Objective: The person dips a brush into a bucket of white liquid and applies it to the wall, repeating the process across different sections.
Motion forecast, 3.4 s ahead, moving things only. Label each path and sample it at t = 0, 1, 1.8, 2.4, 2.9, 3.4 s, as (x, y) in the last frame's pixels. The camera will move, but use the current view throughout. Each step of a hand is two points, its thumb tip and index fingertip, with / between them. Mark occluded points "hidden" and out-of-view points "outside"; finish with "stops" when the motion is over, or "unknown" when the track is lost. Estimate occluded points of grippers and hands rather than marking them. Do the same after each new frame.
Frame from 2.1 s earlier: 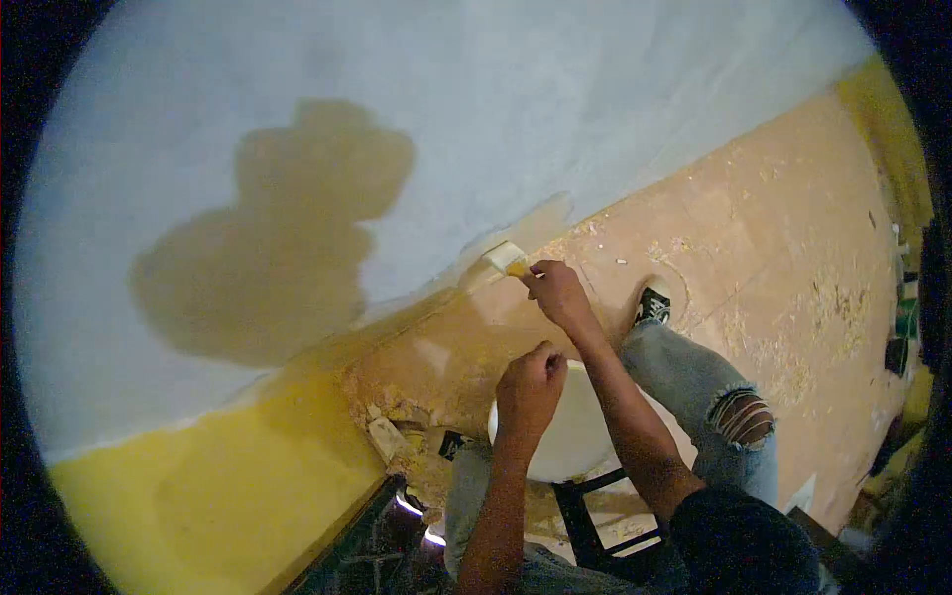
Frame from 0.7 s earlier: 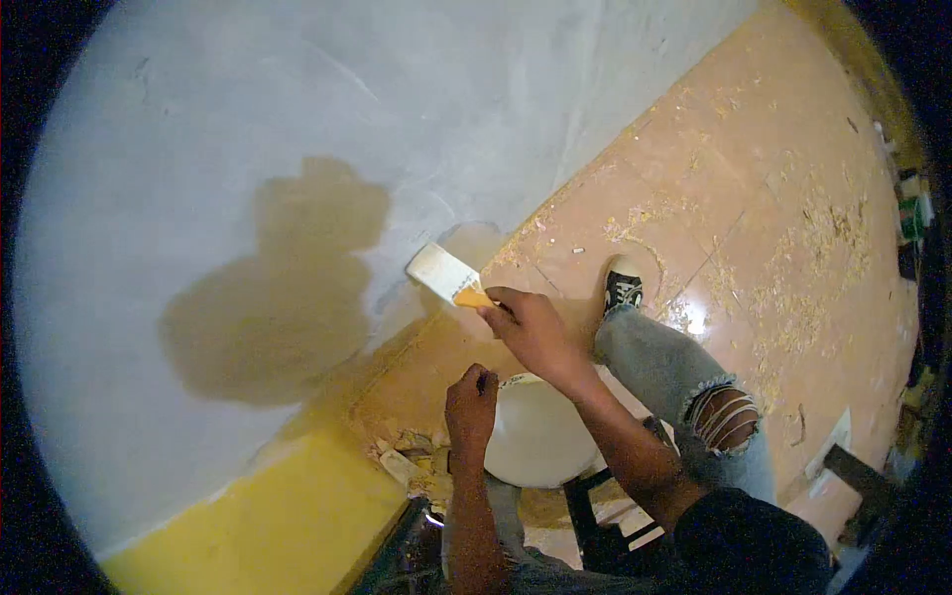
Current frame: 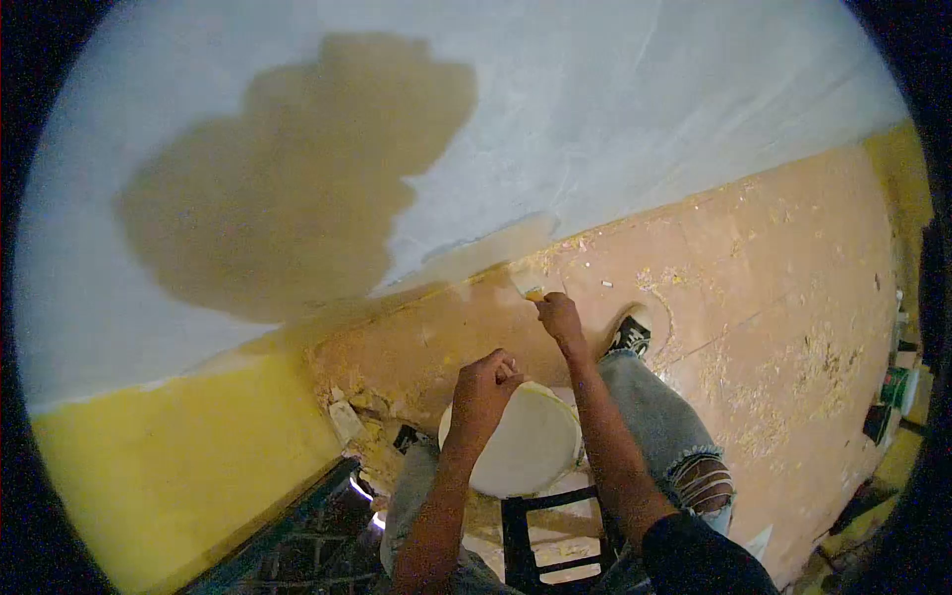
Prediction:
paintbrush with yellow and red handle: (534, 293) (512, 286) (436, 319) (394, 339) (385, 329) (359, 364)
left hand: (519, 372)/(513, 367) (523, 381)/(514, 386) (458, 416)/(451, 430) (433, 440)/(431, 439) (326, 455)/(331, 457) (320, 466)/(328, 474)
right hand: (534, 302)/(544, 307) (510, 291)/(517, 297) (436, 326)/(446, 330) (397, 345)/(398, 349) (381, 333)/(386, 336) (366, 362)/(358, 372)

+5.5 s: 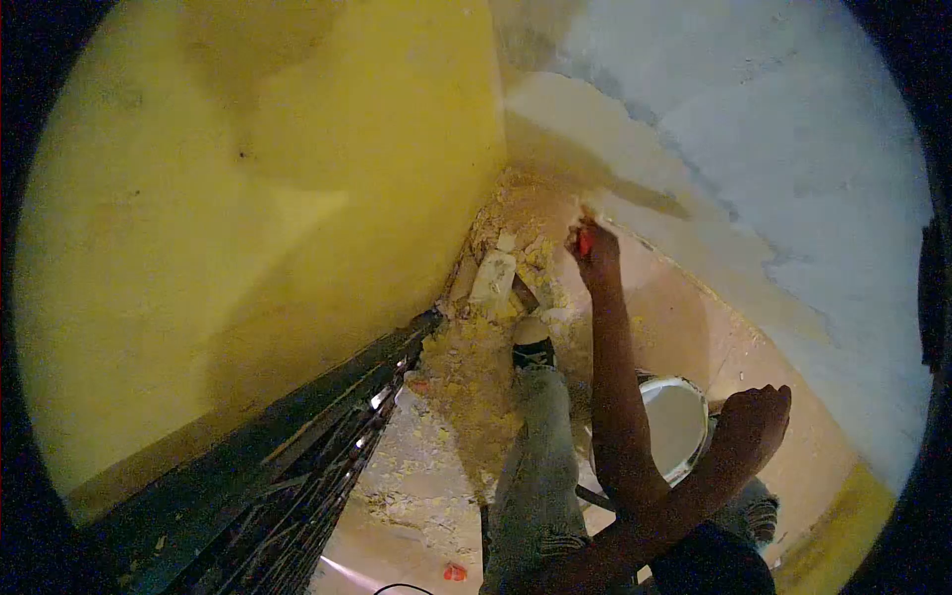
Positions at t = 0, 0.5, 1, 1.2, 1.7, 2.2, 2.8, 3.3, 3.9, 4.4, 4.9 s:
paintbrush with yellow and red handle: (586, 225) (597, 223) (658, 211) (681, 262) (803, 478) outside outside outside (801, 567) (784, 507) (713, 460)
right hand: (583, 222)/(578, 221) (602, 239)/(583, 230) (671, 214)/(650, 206) (688, 287)/(665, 272) (793, 501)/(788, 490) outside outside outside (798, 578)/(800, 572) (784, 518)/(786, 509) (720, 461)/(720, 457)

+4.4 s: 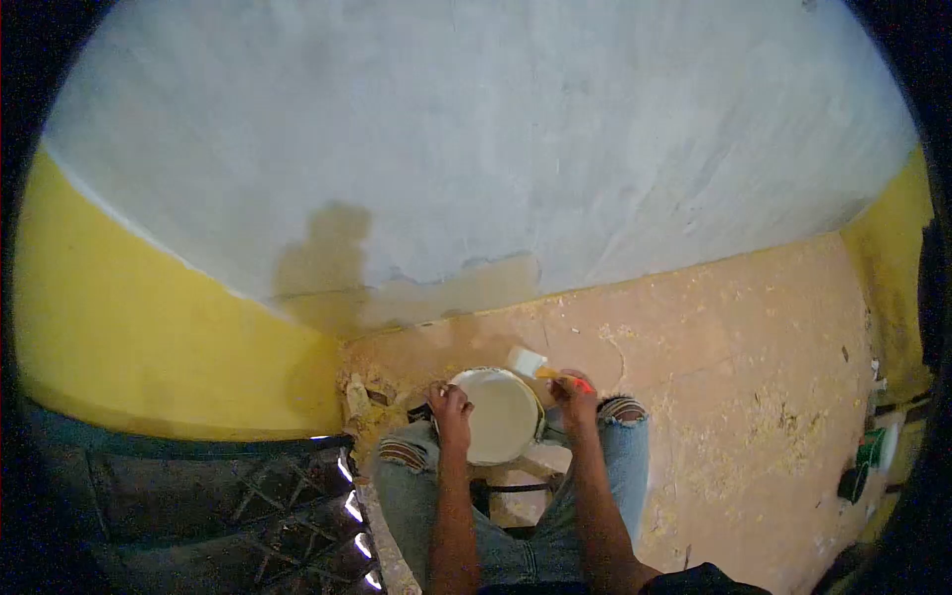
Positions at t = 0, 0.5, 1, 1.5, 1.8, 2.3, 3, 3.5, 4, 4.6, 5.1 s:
paintbrush with yellow and red handle: (546, 373) (511, 397) (531, 388) (534, 395) (550, 378) (568, 373) (565, 359) (559, 369) (522, 389) stops
white paint bucket: (492, 416) (487, 414) (501, 413) (501, 410) (520, 399) (540, 394) (541, 387) (541, 387) (535, 397) (537, 406) (535, 398)
left hand: (455, 389)/(449, 389) (450, 410)/(434, 413) (471, 436)/(449, 437) (476, 429)/(465, 435) (482, 423)/(484, 433) (507, 407)/(501, 404) (485, 249)/(505, 245) (513, 326)/(507, 323) (506, 410)/(481, 394) (495, 421)/(490, 420) (500, 408)/(485, 396)
right hand: (563, 378)/(563, 372) (519, 393)/(519, 391) (534, 383)/(534, 385) (541, 387)/(541, 390) (557, 373)/(558, 375) (574, 366)/(576, 359) (576, 352)/(575, 354) (567, 367)/(566, 366) (527, 386)/(525, 387) stops

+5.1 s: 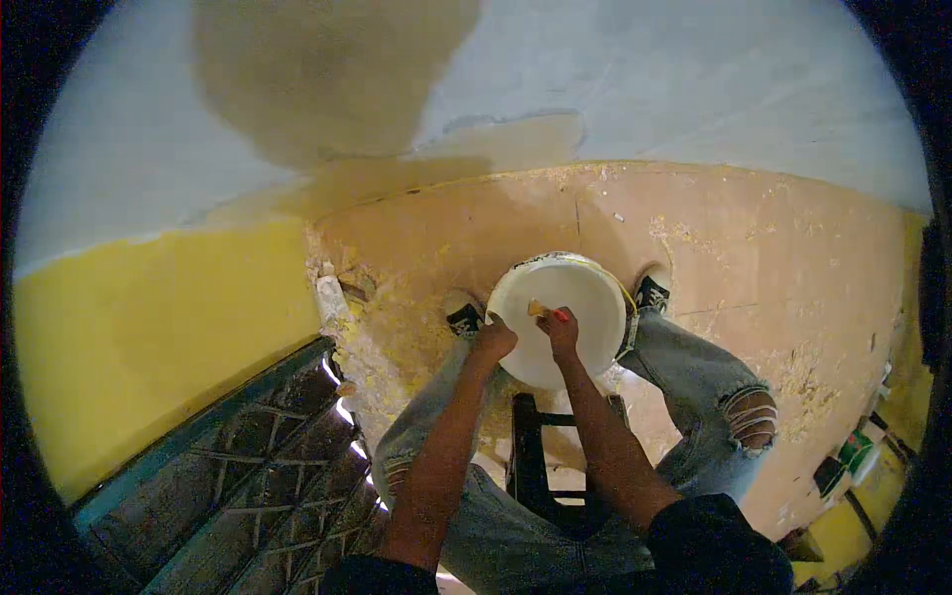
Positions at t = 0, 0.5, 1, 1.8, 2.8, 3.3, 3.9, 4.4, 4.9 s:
paintbrush with yellow and red handle: (538, 309) (535, 325) (538, 313) (537, 330) (585, 370) (566, 169) (583, 137) (638, 83) (568, 166)
left hand: (508, 332)/(488, 310) (502, 334)/(491, 313) (492, 338)/(489, 317) (498, 335)/(488, 312) (501, 335)/(481, 303) (556, 306)/(538, 279) (564, 307)/(549, 273) stops
right hand: (545, 309)/(549, 315) (550, 321)/(547, 321) (537, 317)/(539, 311) (543, 318)/(544, 326) (591, 388)/(581, 380) (572, 191)/(562, 199) (591, 158)/(571, 167) (659, 128)/(613, 155) (582, 182)/(569, 193)

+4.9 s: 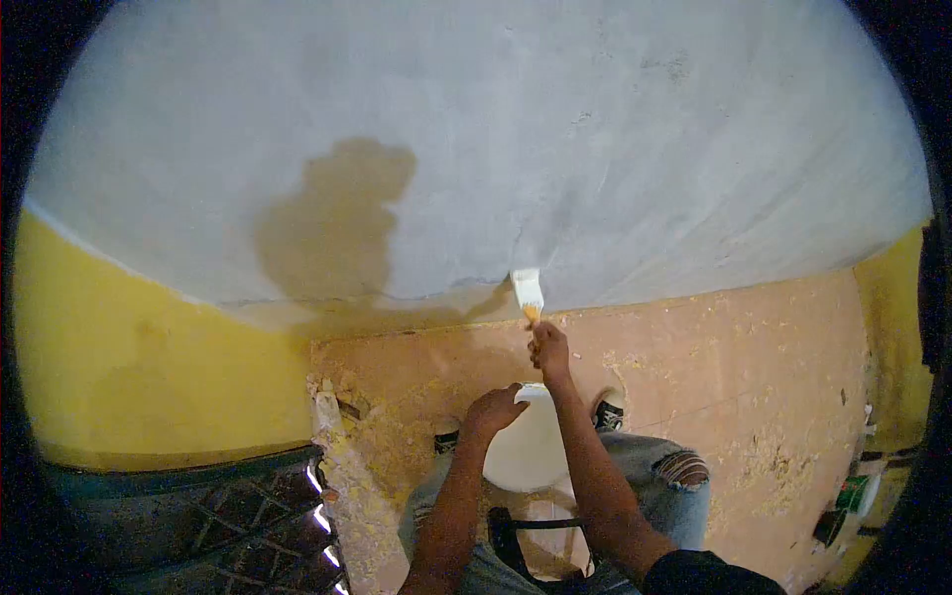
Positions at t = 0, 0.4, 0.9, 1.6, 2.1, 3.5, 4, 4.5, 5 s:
paintbrush with yellow and red handle: (531, 311) (611, 220) (585, 229) (668, 89) outside (675, 378) (570, 439) (537, 432) (520, 430)
left hand: (527, 405)/(519, 387) (538, 404)/(532, 388) (554, 394)/(557, 388) (524, 427)/(533, 414) (515, 478)/(524, 477) (558, 484)/(564, 479) (486, 422)/(497, 425) (502, 434)/(480, 416) (495, 448)/(483, 418)
right hand: (539, 321)/(531, 328) (627, 247)/(595, 257) (595, 250)/(573, 260) (680, 131)/(639, 146) (826, 26)/(801, 55) (688, 402)/(668, 399) (583, 444)/(585, 440) (544, 435)/(547, 434) (523, 434)/(529, 430)

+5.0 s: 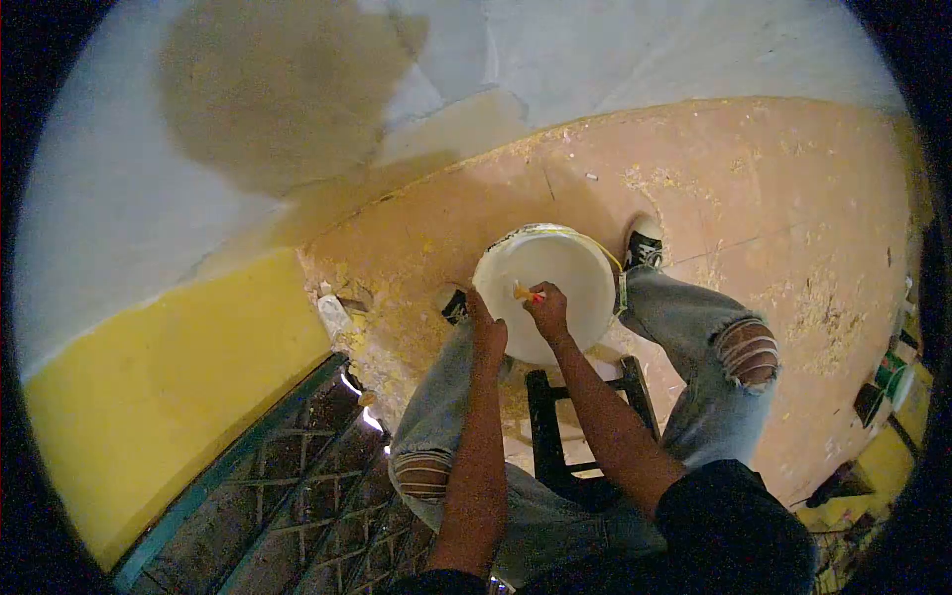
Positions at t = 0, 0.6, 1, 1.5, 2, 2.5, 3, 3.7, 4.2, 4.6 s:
paintbrush with yellow and red handle: (524, 293) (526, 291) (525, 283) (529, 286) (529, 290) (533, 281) (532, 288) (529, 301) (563, 378) (575, 344)
white paint bucket: (544, 295) (547, 294) (547, 293) (544, 293) (545, 293) (545, 293) (545, 292) (544, 295) (533, 361) (533, 361)
left hand: (497, 321)/(473, 288) (483, 315)/(473, 303) (476, 314)/(457, 304) (478, 317)/(463, 306) (475, 317)/(454, 297) (480, 320)/(452, 294) (484, 319)/(453, 291) (484, 322)/(458, 304) (461, 384)/(458, 371) (450, 483)/(446, 450)
right hand: (528, 298)/(535, 291) (531, 292)/(531, 296) (534, 286)/(534, 282) (536, 288)/(538, 286) (533, 292)/(536, 286) (540, 278)/(543, 284) (543, 286)/(542, 284) (533, 299)/(532, 296) (591, 400)/(581, 390) (589, 376)/(572, 382)

